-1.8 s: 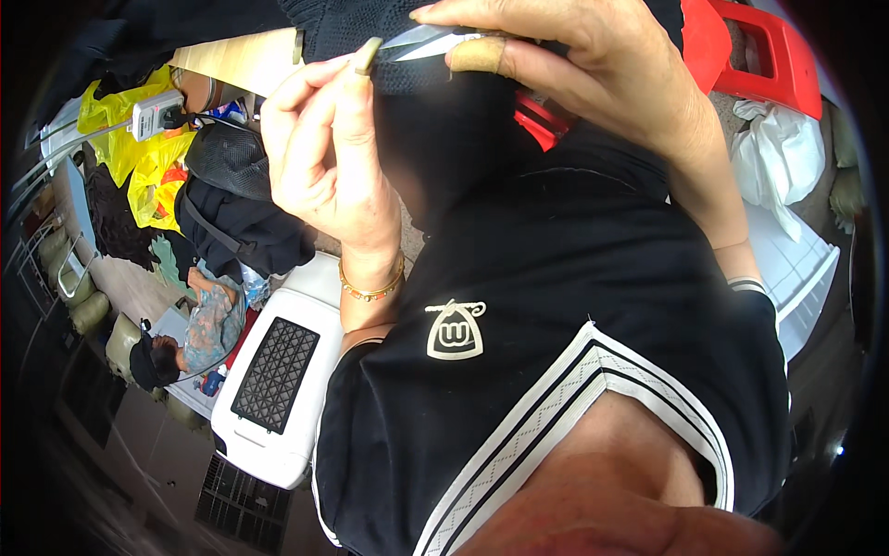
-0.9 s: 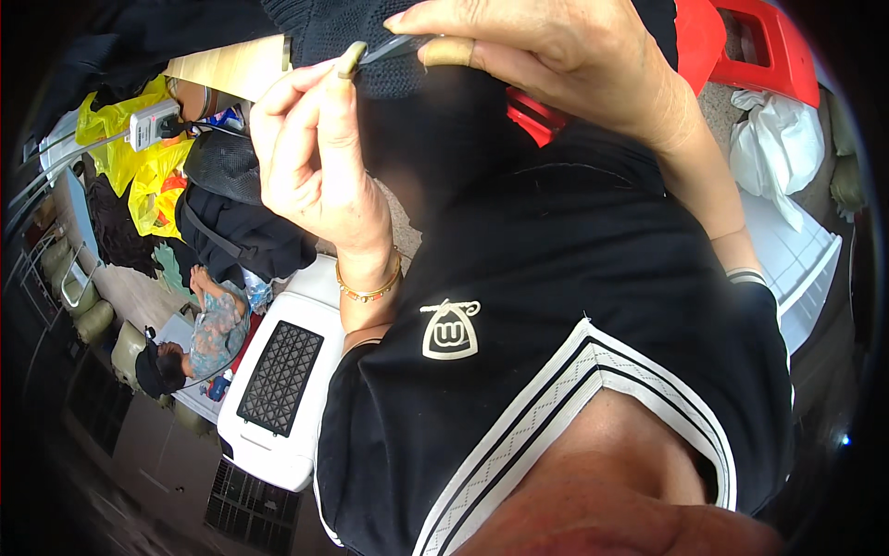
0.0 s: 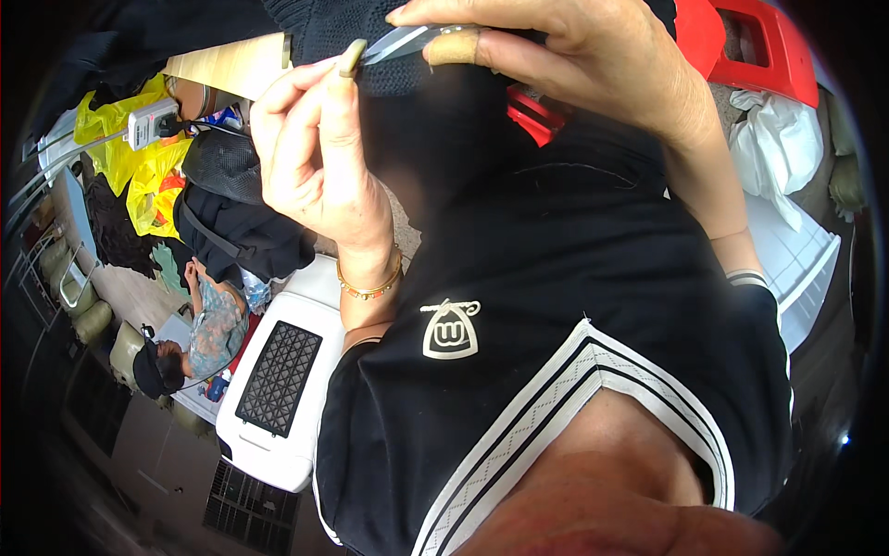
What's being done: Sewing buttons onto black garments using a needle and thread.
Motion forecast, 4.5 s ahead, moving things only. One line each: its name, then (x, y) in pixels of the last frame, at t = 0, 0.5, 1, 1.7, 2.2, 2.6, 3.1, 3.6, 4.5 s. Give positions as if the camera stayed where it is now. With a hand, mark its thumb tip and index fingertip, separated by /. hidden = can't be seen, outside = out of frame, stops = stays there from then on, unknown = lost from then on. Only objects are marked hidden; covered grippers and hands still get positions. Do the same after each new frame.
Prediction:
metal thread snips: (428, 33) (418, 34) (414, 32) (457, 19) outside outside outside (536, 37) (378, 39)
black knit garment with buttons: (372, 28) (365, 27) (362, 27) (368, 17) outside (397, 17) outside outside (385, 87)
left hand: (346, 78)/(341, 61) (343, 80)/(339, 63) (340, 82)/(336, 65) (277, 78)/(274, 73) (339, 40)/(318, 32) (310, 33)/(302, 35) (325, 23)/(302, 15) (313, 28)/(305, 14) (308, 107)/(286, 91)
right hand: (441, 45)/(412, 9) (432, 46)/(413, 13) (428, 43)/(409, 10) (454, 47)/(424, 1) (460, 37)/outside outside (443, 10)/outside (521, 55)/(519, 29) (396, 66)/(342, 18)

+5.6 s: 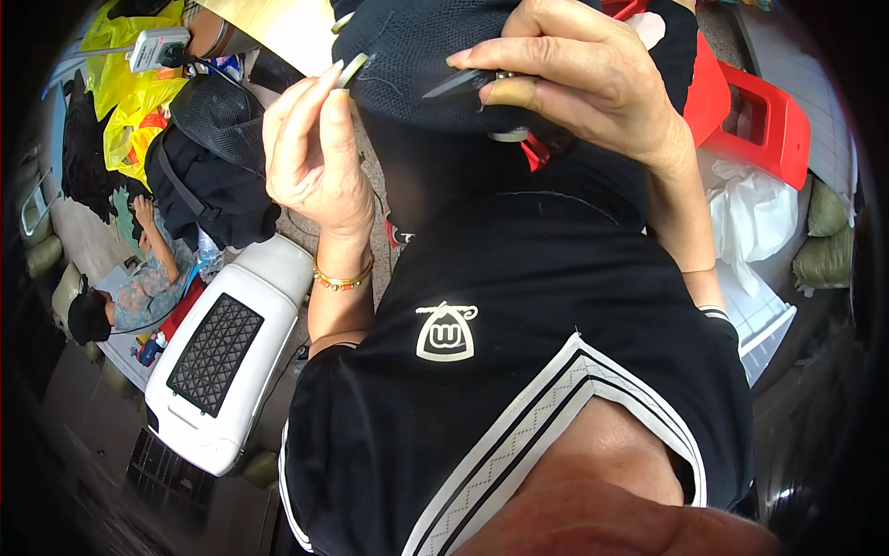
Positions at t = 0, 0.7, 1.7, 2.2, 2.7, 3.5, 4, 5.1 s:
metal thread snips: (489, 74) (612, 114) (590, 47) (557, 23) (504, 17) (490, 28) (464, 19) hidden
black knit garment with buttons: (417, 63) (511, 86) (490, 26) (482, 40) (506, 56) (508, 65) (499, 61) (564, 109)
left hand: (340, 93)/(328, 70) (461, 128)/(474, 101) (432, 67)/(410, 32) (386, 56)/(377, 31) (388, 47)/(381, 22) (397, 46)/(391, 19) (387, 45)/(383, 21) (81, 206)/(75, 172)
right hand: (497, 97)/(470, 41) (571, 134)/(581, 69) (547, 58)/(539, 37) (562, 45)/outside (539, 40)/outside (524, 57)/(478, 3) (505, 43)/outside (650, 44)/(642, 63)

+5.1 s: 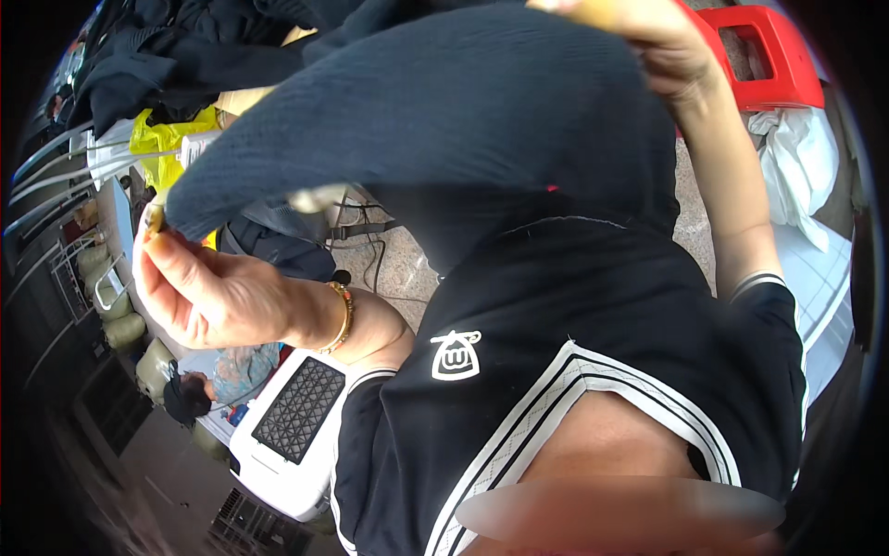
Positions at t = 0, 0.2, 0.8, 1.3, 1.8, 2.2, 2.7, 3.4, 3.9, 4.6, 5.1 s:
metal thread snips: hidden hidden (512, 37) outside (518, 101) (452, 113) (419, 130) (389, 134) (372, 134) stops
black knit garment with buttons: (438, 104) (405, 77) (394, 45) (407, 33) (407, 104) (394, 143) (401, 163) (389, 165) stops
left hand: (153, 243)/(148, 227) (221, 149)/(219, 142) (306, 109)/(288, 91) (318, 76)/(306, 59) (310, 117)/(316, 109) (342, 161)/(333, 145) (351, 172)/(339, 152) (330, 164)/(325, 146) (326, 163)/(325, 146) (320, 157)/(313, 138) (337, 178)/(316, 163)
right hand: (513, 8)/(530, 28) (488, 5)/(491, 12) (481, 60)/(478, 29) outside (518, 112)/(494, 100) (457, 145)/(403, 98) (430, 150)/(378, 112) (406, 147)/(357, 116) (398, 144)/(352, 118) (393, 145)/(348, 119) (379, 137)/(341, 112)

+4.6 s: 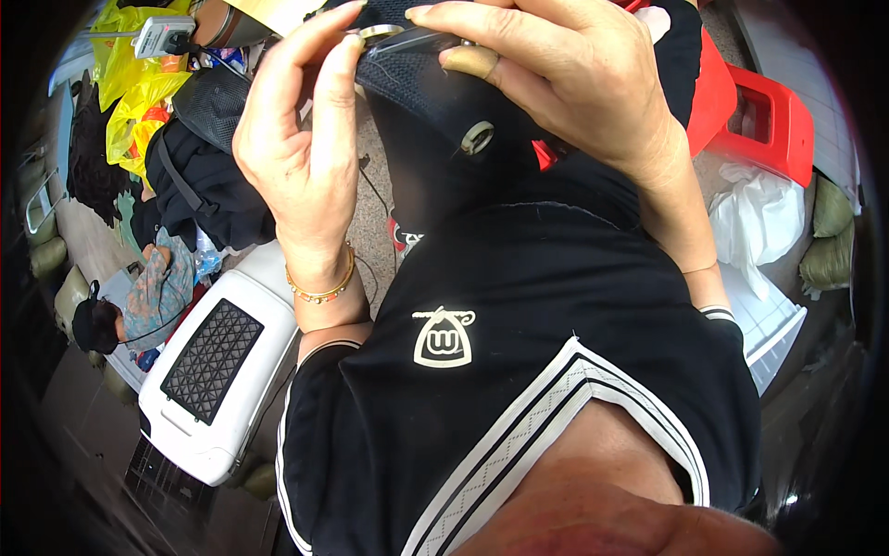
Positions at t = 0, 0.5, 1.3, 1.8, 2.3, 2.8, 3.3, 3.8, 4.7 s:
metal thread snips: (444, 39) (443, 39) (431, 41) (426, 41) (426, 13) (411, 14) (479, 32) (533, 54) (534, 59)
black knit garment with buttons: (428, 92) (431, 91) (424, 91) (422, 90) (438, 80) (444, 80) (483, 89) (427, 40) (438, 33)
left hand: (343, 47)/(346, 17) (353, 82)/(336, 52) (350, 71)/(338, 60) (318, 51)/(309, 34) (316, 17)/(308, 2) (328, 11)/outside (346, 46)/outside outside (373, 55)/(362, 47)
right hand: (464, 63)/(436, 3) (449, 46)/outside (463, 73)/(441, 13) (453, 69)/(430, 9) (444, 27)/outside (446, 17)/outside (520, 5)/outside (515, 74)/(510, 3) (499, 91)/outside

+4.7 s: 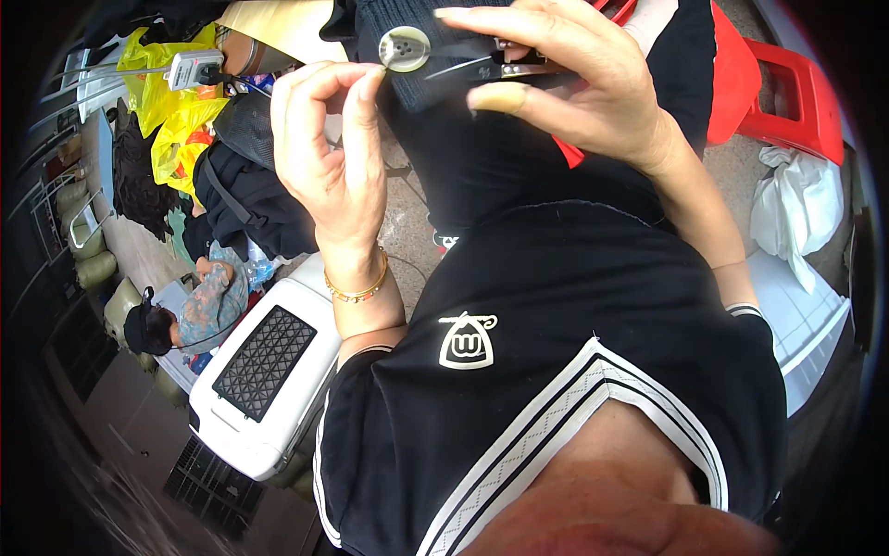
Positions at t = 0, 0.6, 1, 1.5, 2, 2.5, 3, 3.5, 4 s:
metal thread snips: (507, 58) (472, 54) outside outside outside outside outside outside outside
black knit garment with buttons: (431, 49) (427, 59) (451, 45) (451, 45) (442, 45) (443, 46) (449, 30) (439, 23) (440, 10)
left hand: (378, 77)/(365, 72) (398, 80)/(358, 53) (404, 62)/(366, 39) (383, 44)/(342, 25) (362, 30)/(346, 14) (347, 27)/outside outside outside outside
right hand: (484, 94)/(451, 6) (469, 45)/(406, 12) (413, 25)/(388, 1) (416, 8)/(412, 2) (414, 4)/outside outside/(414, 0) outside outside outside

